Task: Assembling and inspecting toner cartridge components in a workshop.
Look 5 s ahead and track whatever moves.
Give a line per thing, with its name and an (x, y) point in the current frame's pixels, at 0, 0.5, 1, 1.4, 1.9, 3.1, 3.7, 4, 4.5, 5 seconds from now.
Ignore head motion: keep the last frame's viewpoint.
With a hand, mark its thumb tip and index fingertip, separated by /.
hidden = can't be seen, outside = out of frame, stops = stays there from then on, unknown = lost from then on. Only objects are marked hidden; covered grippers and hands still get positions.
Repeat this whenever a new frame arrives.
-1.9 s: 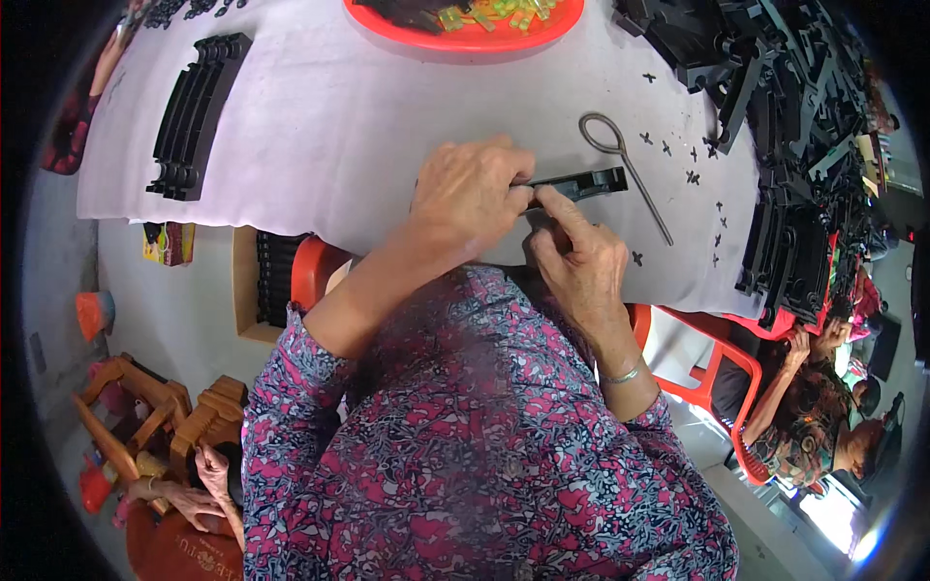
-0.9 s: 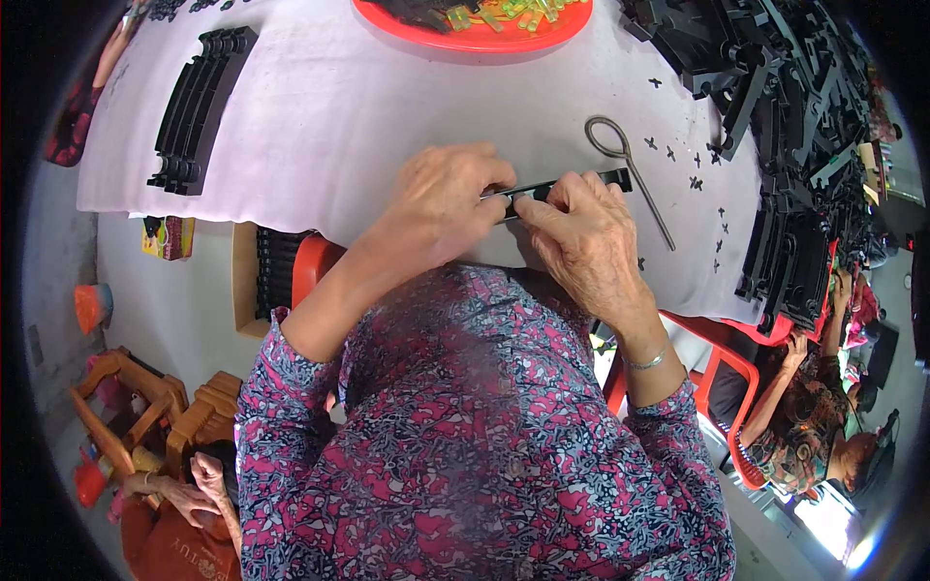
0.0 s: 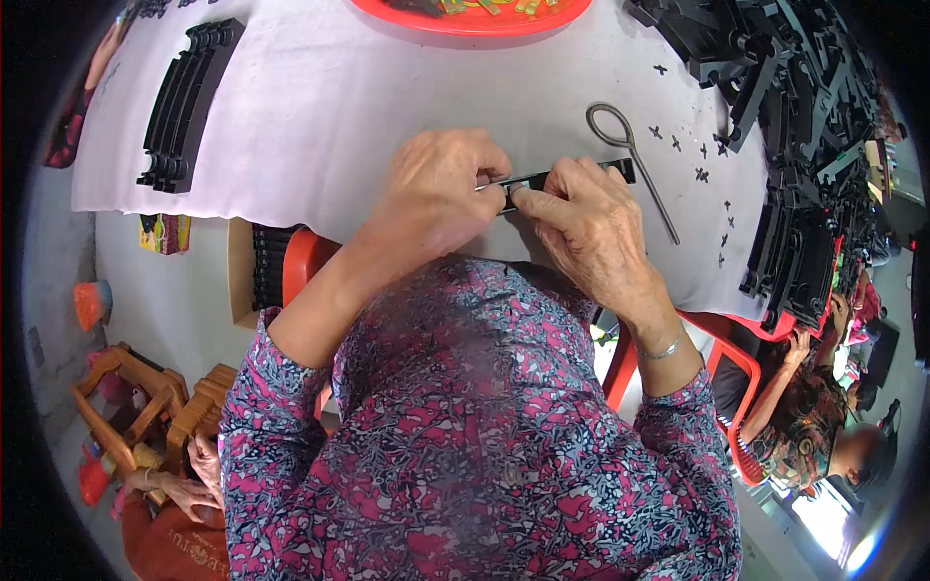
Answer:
metal rod tool with loop handle: (638, 158) (638, 158) (646, 149) (668, 158) (723, 190) (662, 192) (628, 189) (662, 180) stops
left hand: (492, 184)/(493, 170) (496, 188)/(507, 157) (528, 215)/(535, 174) (528, 222)/(535, 176) (512, 216)/(528, 200) (510, 224)/(539, 198) (515, 226)/(535, 197) (509, 222)/(539, 199) (506, 221)/(535, 198) (502, 221)/(530, 199)
right hand: (533, 220)/(525, 207) (584, 181)/(584, 159) (607, 125)/(625, 124) (656, 114)/(656, 112) (835, 184)/(745, 204) (748, 160)/(681, 218) (609, 152)/(617, 199) (712, 140)/(676, 195) (704, 140)/(668, 194) (693, 157)/(664, 200)

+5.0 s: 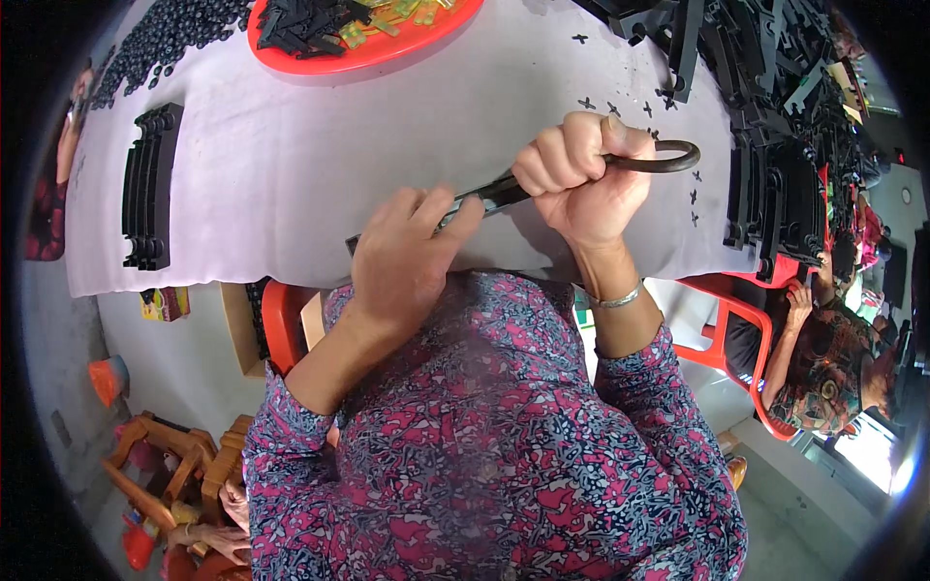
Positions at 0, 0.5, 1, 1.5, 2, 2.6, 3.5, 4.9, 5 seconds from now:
long black plastic cartridge part: (459, 208) (457, 211) (460, 204) (459, 204) (450, 176) (460, 225) stops
metal rod tool with loop handle: (567, 163) (572, 158) (571, 159) (694, 170) (673, 164) (595, 177) (581, 176) (655, 135) (622, 136)
left hand: (448, 234)/(470, 207) (448, 234)/(472, 206) (450, 225)/(466, 196) (452, 215)/(487, 189) (468, 240)/(420, 144) (457, 255)/(467, 216) (456, 246)/(468, 225) (465, 245)/(471, 218) (458, 251)/(461, 219)
right hand: (612, 121)/(597, 175) (630, 110)/(600, 165) (646, 109)/(598, 164) (750, 137)/(708, 179) (738, 131)/(695, 172) (651, 124)/(626, 182) (628, 125)/(611, 182) (666, 72)/(646, 135) (600, 88)/(604, 140)

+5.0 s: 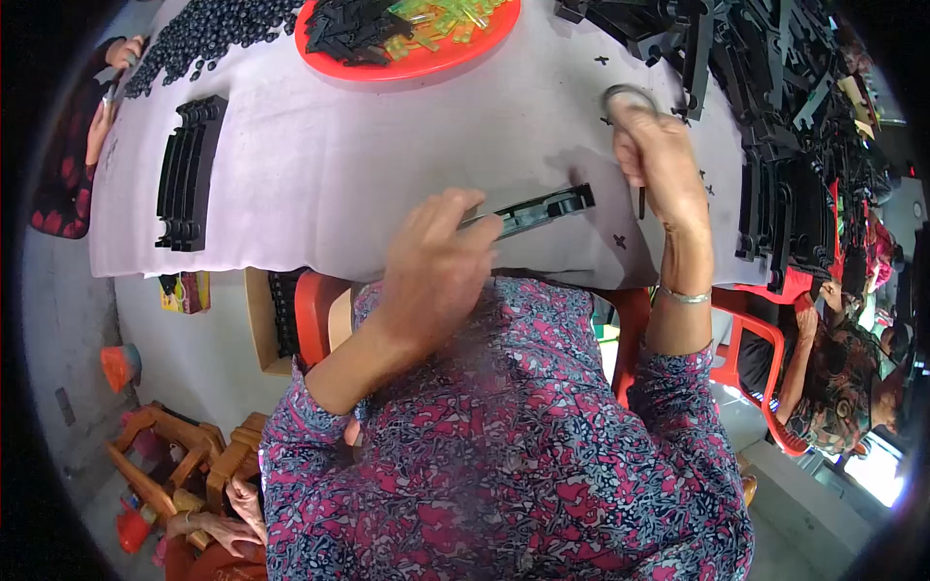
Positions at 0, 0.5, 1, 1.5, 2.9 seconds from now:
long black plastic cartridge part: (494, 224) (484, 227) (489, 227) (489, 230) (435, 178)
metal rod tool with loop handle: (639, 148) (598, 158) stops
left hand: (488, 250)/(493, 220) (469, 247)/(464, 213) (473, 245)/(474, 211) (476, 244)/(476, 214) (424, 205)/(413, 167)
right hand: (619, 104)/(623, 152) (580, 148)/(591, 141) (515, 257)/(524, 217) (523, 255)/(528, 215) (506, 250)/(500, 219)

